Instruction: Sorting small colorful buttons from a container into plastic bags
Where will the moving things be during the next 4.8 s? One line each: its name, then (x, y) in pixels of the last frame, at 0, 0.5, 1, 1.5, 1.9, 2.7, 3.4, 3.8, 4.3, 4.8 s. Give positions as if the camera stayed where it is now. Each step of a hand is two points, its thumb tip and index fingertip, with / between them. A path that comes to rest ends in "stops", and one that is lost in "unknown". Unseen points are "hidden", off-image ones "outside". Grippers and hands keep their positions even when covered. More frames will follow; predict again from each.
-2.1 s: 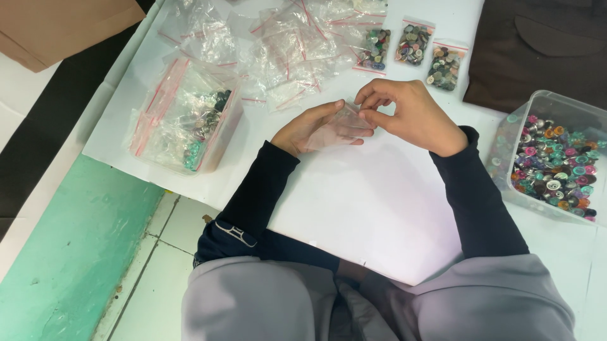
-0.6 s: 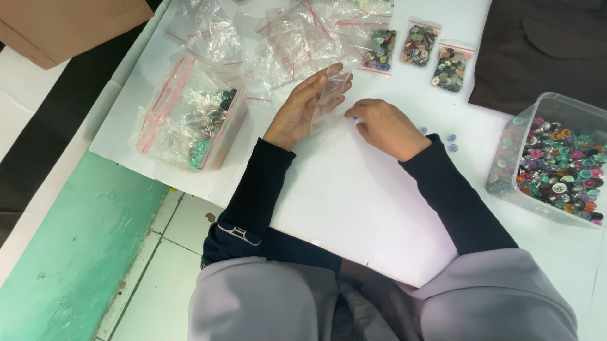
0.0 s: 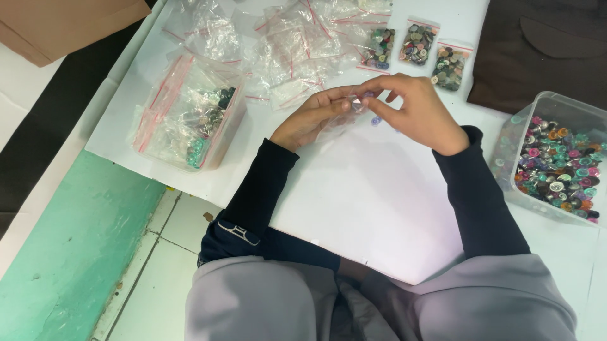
small clear zip bag with red strip: (341, 119) (356, 118) (334, 107) (377, 127) (395, 124) (383, 113) (396, 122) (390, 112) (407, 128) (406, 128)
small purple buttons: (361, 100) (358, 135) (326, 127) hidden hidden hidden hidden hidden hidden hidden
small purple buttons: (376, 120) (376, 120) (376, 119) (422, 95) hidden hidden hidden hidden hidden hidden
small purple buttons: hidden hidden hidden (402, 129) (415, 120) (452, 91) hidden hidden hidden hidden
small purple buttons: (424, 132) (424, 132) (424, 132) (424, 132) (424, 132) (424, 132) (424, 132) (421, 133) (460, 101) hidden
left hand: (353, 103)/(365, 86) (348, 98)/(364, 83) (333, 80)/(350, 72) (380, 109)/(404, 107) (395, 103)/(419, 105) (382, 84)/(409, 87) (394, 95)/(423, 98) (380, 79)/(412, 80) (410, 110)/(434, 105) (407, 104)/(431, 105)
right hand: (365, 101)/(356, 92) (364, 102)/(364, 102) (373, 124)/(367, 121) (422, 104)/(416, 87) (435, 101)/(427, 91) (446, 102)/(445, 81) (444, 99)/(436, 85) (418, 138)/(413, 133) (453, 111)/(460, 92) (450, 108)/(450, 95)

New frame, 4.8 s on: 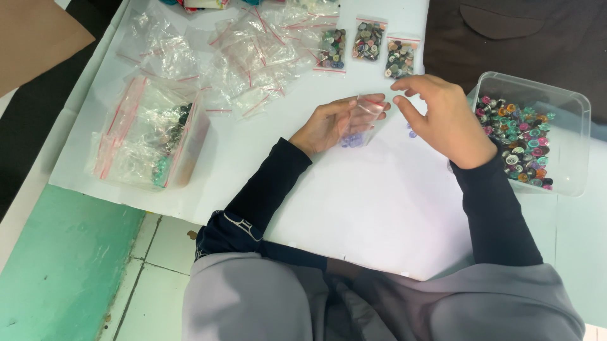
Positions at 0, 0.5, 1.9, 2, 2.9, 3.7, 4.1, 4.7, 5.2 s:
small clear zip bag with red strip: (361, 122) (354, 115) (364, 100) (374, 95) (372, 93) (373, 91) (376, 90) (380, 84) (381, 87)
left hand: (357, 99)/(382, 97) (342, 87)/(371, 85) (351, 87)/(367, 84) (370, 112)/(372, 99) (364, 109)/(364, 99) (369, 113)/(366, 108) (369, 112)/(369, 109) (358, 95)/(363, 95) (366, 113)/(368, 98)
right hand: (395, 97)/(393, 86) (412, 132)/(405, 126) (362, 111)/(360, 109) (366, 111)/(368, 108) (374, 108)/(374, 101) (380, 105)/(381, 96) (379, 107)/(380, 98) (386, 101)/(389, 93) (380, 105)/(379, 103)

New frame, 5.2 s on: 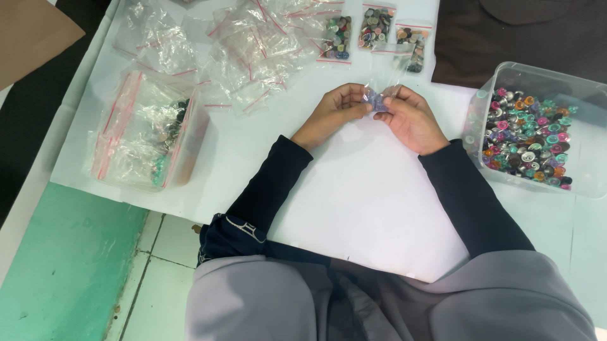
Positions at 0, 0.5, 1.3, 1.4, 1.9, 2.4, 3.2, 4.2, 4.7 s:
left hand: (371, 109)/(373, 93) (375, 115)/(374, 99) (374, 115)/(370, 104) (373, 115)/(369, 106) (373, 112)/(374, 99) (374, 114)/(374, 100) (367, 104)/(370, 95) (367, 100)/(368, 94) (374, 105)/(374, 99)
right hand: (386, 100)/(385, 97) (385, 99)/(382, 97) (378, 105)/(378, 103) (377, 105)/(376, 103) (381, 101)/(376, 101) (380, 105)/(378, 105) (378, 112)/(374, 97) (387, 104)/(383, 92) (385, 101)/(380, 96)

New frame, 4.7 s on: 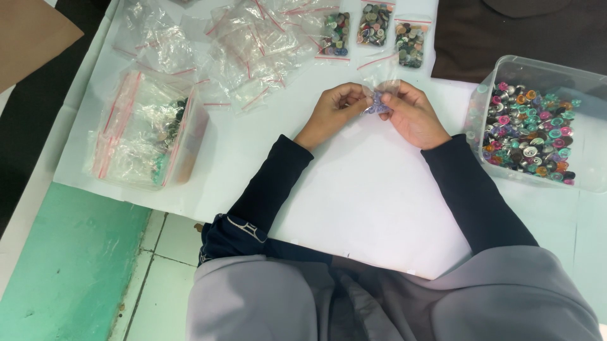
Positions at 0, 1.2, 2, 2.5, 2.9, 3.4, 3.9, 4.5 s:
small clear zip bag with red strip: (378, 84) (393, 84) (391, 84) (390, 79) (390, 82) (389, 86) (388, 86) (382, 96)
left hand: (372, 102)/(372, 96) (372, 110)/(373, 99) (367, 108)/(371, 96) (368, 104)/(373, 98) (369, 104)/(368, 100) (367, 103)/(369, 98) (368, 107)/(367, 93) (371, 110)/(367, 110)
right hand: (383, 97)/(378, 92) (386, 100)/(383, 85) (377, 111)/(376, 92) (379, 105)/(375, 95) (386, 95)/(379, 90) (383, 100)/(381, 94) (382, 100)/(380, 88) (375, 108)/(377, 95)

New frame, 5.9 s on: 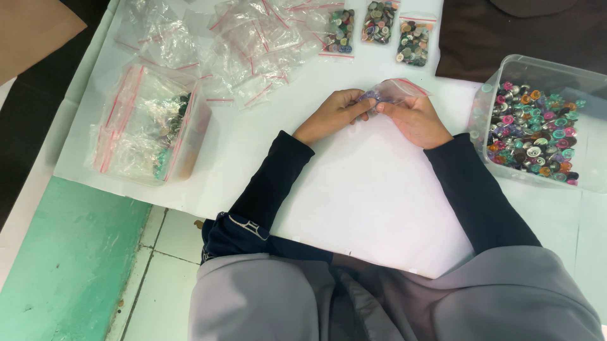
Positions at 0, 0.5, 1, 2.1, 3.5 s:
small clear zip bag with red strip: (396, 93) (395, 89) (392, 81) (378, 84) (384, 83)
left hand: (372, 102)/(375, 108) (371, 100)/(373, 111) (376, 100)/(374, 89) (369, 107)/(365, 99) (368, 93)/(371, 96)
right hand: (377, 112)/(375, 94) (376, 107)/(371, 88) (379, 108)/(377, 92) (380, 98)/(376, 93) (384, 94)/(388, 83)

